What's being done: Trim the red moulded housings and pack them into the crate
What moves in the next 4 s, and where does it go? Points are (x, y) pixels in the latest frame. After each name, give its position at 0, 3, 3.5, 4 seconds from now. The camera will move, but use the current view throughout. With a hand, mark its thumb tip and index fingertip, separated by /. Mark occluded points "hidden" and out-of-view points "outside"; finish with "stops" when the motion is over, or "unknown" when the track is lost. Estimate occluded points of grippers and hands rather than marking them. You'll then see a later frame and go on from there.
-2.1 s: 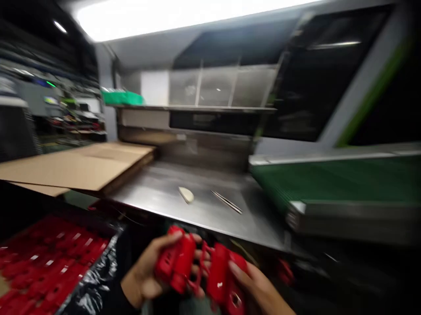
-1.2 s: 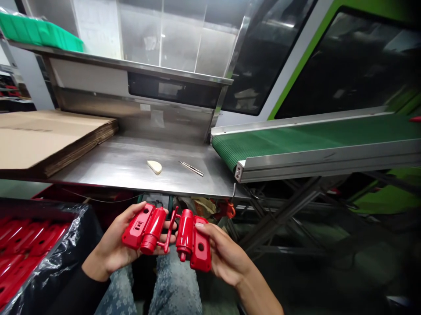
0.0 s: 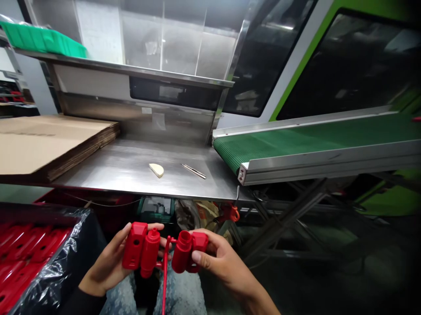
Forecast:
red moulded housing: (141, 249) hidden hidden (174, 240)
red moulded housing: (189, 251) hidden (189, 178) (189, 178)

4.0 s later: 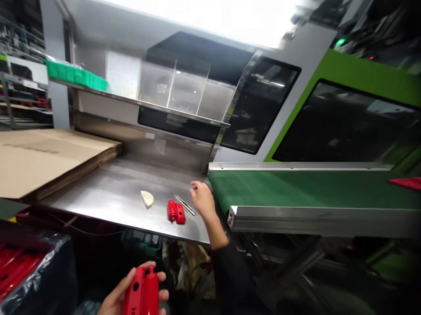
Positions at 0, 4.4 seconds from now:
red moulded housing: (141, 293) (120, 205)
red moulded housing: (176, 212) (180, 252)
slim metal trimming knife: (185, 205) (211, 312)
left hand: (145, 270)/(154, 264) (177, 244)/(179, 218)
right hand: (190, 191)/(192, 188) outside/(209, 276)

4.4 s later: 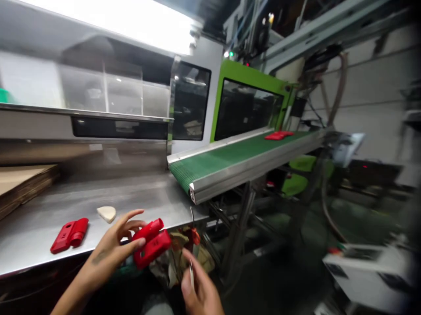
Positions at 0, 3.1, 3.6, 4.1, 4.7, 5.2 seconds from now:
red moulded housing: (151, 243) outside outside outside outside outside
slim metal trimming knife: (192, 278) hidden hidden (147, 212) (115, 208) (115, 208)
left hand: (143, 236)/(141, 212) (71, 314)/(92, 279) (71, 305)/(81, 273) (45, 309)/(45, 281) outside outside

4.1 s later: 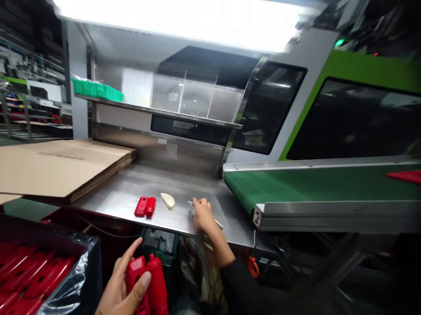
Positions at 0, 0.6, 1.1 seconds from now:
red moulded housing: (147, 285) (120, 278) (107, 293)
slim metal trimming knife: (206, 216) (185, 202) (185, 202)
left hand: (147, 263)/(139, 239) (87, 254)/(119, 236) (87, 260)/(123, 264)
right hand: (191, 208)/(193, 201) (126, 278)/(134, 248) (159, 194)/(163, 191)

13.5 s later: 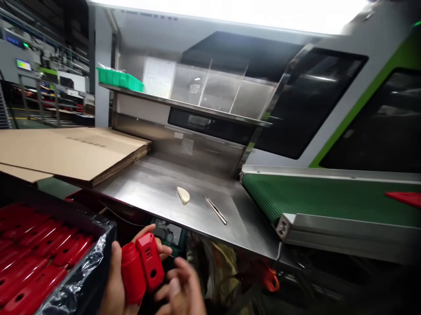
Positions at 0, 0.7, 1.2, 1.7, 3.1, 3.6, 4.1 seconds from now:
red moulded housing: (142, 266) (128, 274) (125, 266) (122, 259) (123, 263) (109, 270) outside
cream half-round sponge: (183, 195) (174, 211) (151, 273) (154, 298) hidden (179, 206) (179, 206)
right hand: (187, 257)/(191, 247) (180, 207)/(183, 202) (156, 262)/(160, 232) (151, 293)/(158, 266) unknown

